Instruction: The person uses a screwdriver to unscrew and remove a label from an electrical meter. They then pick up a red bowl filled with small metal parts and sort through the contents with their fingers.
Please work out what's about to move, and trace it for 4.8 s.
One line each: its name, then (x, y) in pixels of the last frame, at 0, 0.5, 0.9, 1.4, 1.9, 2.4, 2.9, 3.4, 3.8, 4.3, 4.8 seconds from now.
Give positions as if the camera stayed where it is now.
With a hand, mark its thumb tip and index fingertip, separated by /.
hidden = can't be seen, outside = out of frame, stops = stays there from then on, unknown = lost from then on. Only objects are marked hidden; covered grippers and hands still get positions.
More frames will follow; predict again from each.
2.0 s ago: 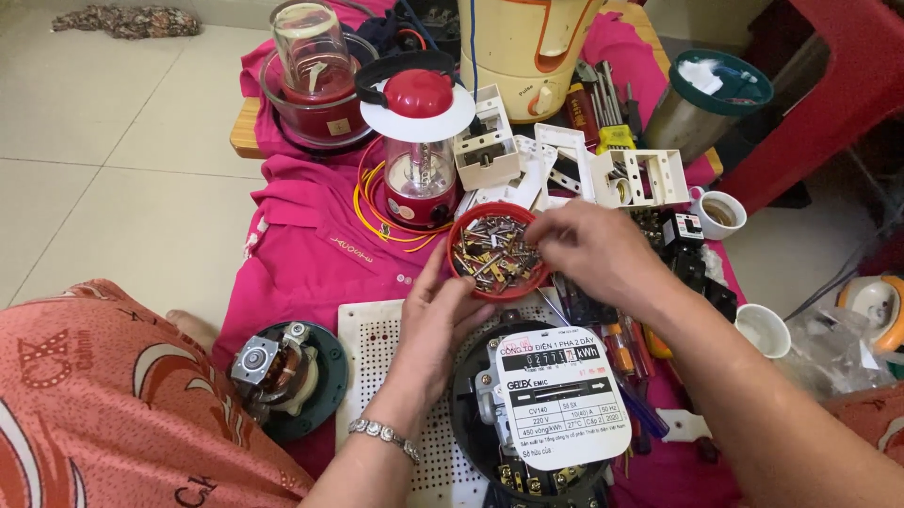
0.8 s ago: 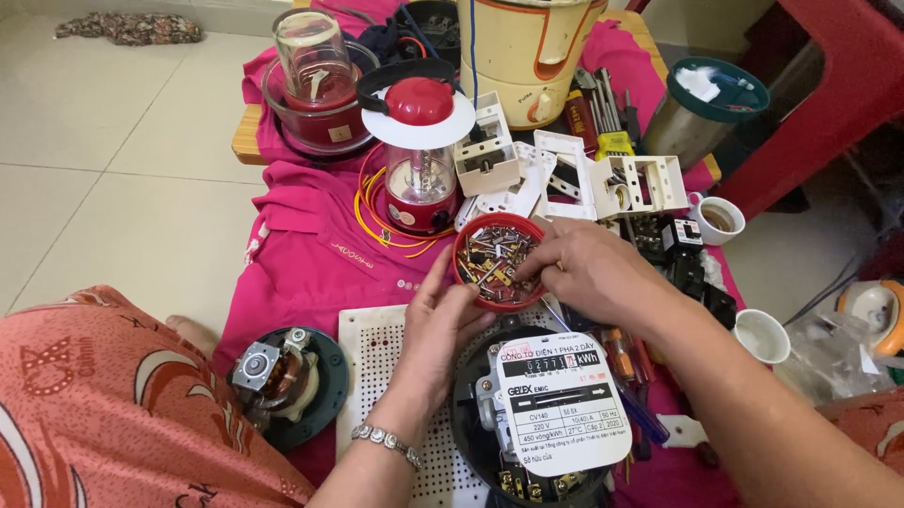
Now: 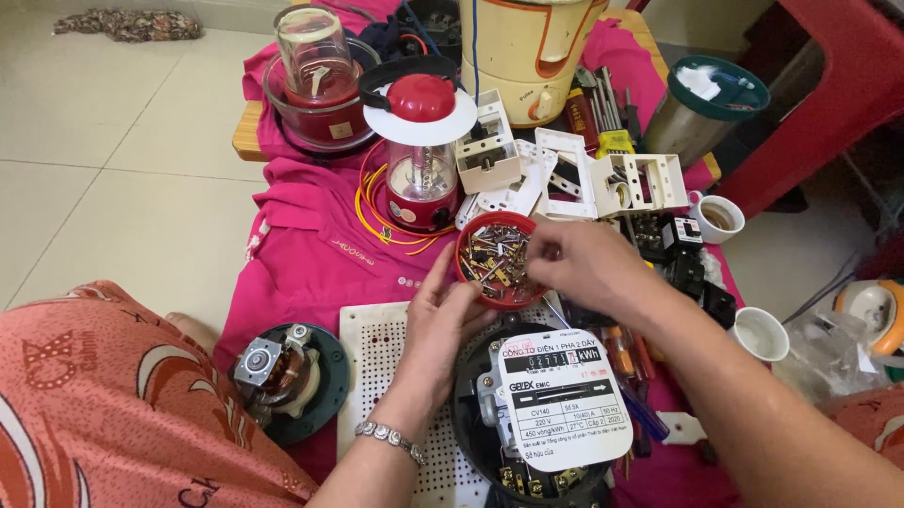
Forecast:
right hand: (533, 274)/(533, 269) (543, 255)/(529, 249) (542, 260)/(530, 244) (535, 261)/(531, 251) (537, 251)/(512, 250) (540, 244)/(510, 238) (532, 242)/(508, 243) (550, 241)/(527, 239) (569, 234)/(549, 237) (555, 241)/(534, 239) (534, 244)/(534, 237)

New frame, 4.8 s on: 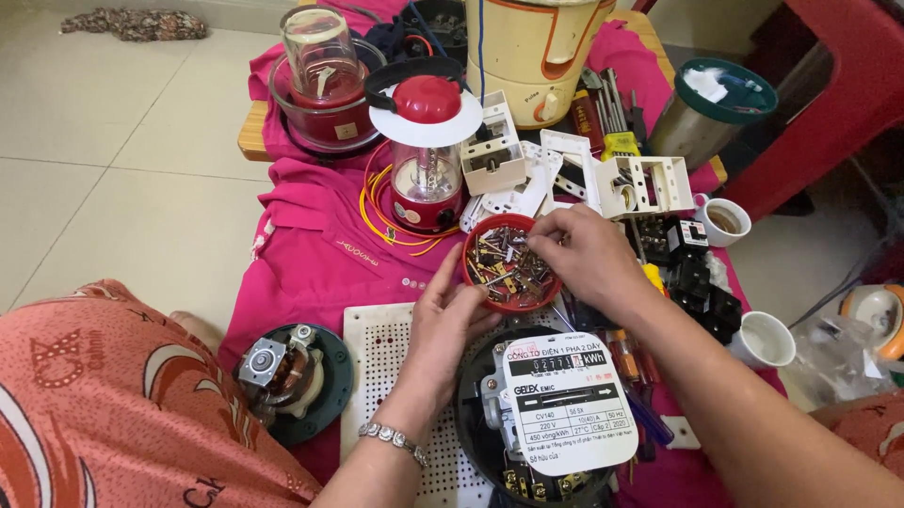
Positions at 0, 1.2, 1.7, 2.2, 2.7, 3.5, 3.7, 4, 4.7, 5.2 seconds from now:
red bowl of small metal parts: (511, 262) (475, 263) (464, 263) (476, 256) (451, 256) (458, 262) stops
small metal screw: hidden (538, 227) (533, 220) (515, 238) (507, 245) hidden hidden hidden hidden hidden
left hand: (485, 289)/(454, 243) (447, 286)/(416, 249) (434, 285)/(409, 252) (447, 284)/(421, 243) (424, 281)/(397, 245) (429, 280)/(406, 246) (431, 282)/(413, 248) stops
right hand: (536, 246)/(537, 239) (553, 221)/(548, 214) (545, 223)/(538, 212) (529, 239)/(521, 234) (521, 244)/(514, 243) (478, 276)/(474, 263) (456, 287)/(453, 286) (460, 286)/(456, 288) (451, 283)/(454, 280) (450, 291)/(453, 290)

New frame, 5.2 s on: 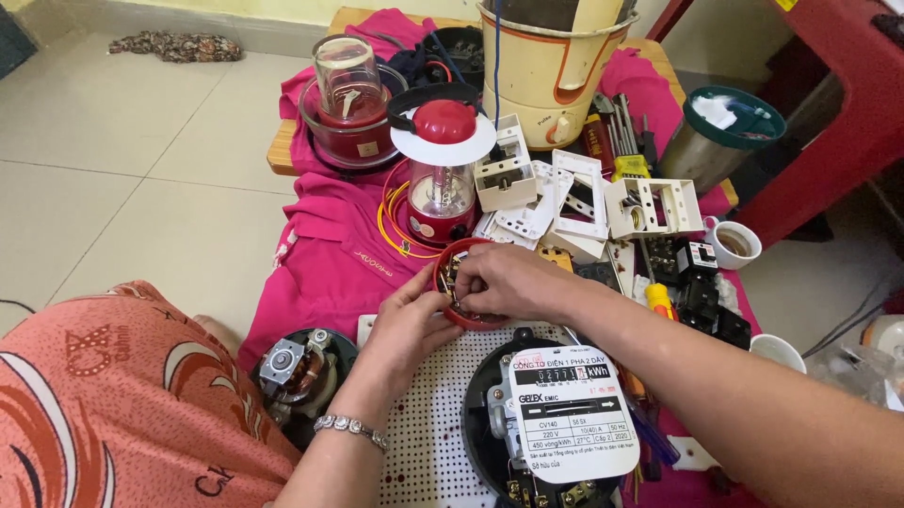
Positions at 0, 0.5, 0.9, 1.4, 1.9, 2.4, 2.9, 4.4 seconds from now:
red bowl of small metal parts: (476, 284) (478, 282) (479, 282) (453, 272) (382, 258) (378, 262) stops
small metal screw: hidden hidden hidden (551, 247) (543, 282) (531, 295) (506, 287) (470, 279)
left hand: (448, 300)/(432, 261) (448, 297)/(433, 261) (449, 296)/(434, 261) (421, 287)/(399, 264) (373, 274)/(338, 269) (361, 284)/(320, 277) (494, 280)/(494, 271) (456, 277)/(477, 275)
right hand: (465, 306)/(468, 304) (475, 284)/(473, 278) (475, 292)/(476, 290) (560, 250)/(561, 254) (553, 273)/(552, 283) (535, 289)/(539, 295) (512, 282)/(515, 283) (614, 399)/(607, 397)

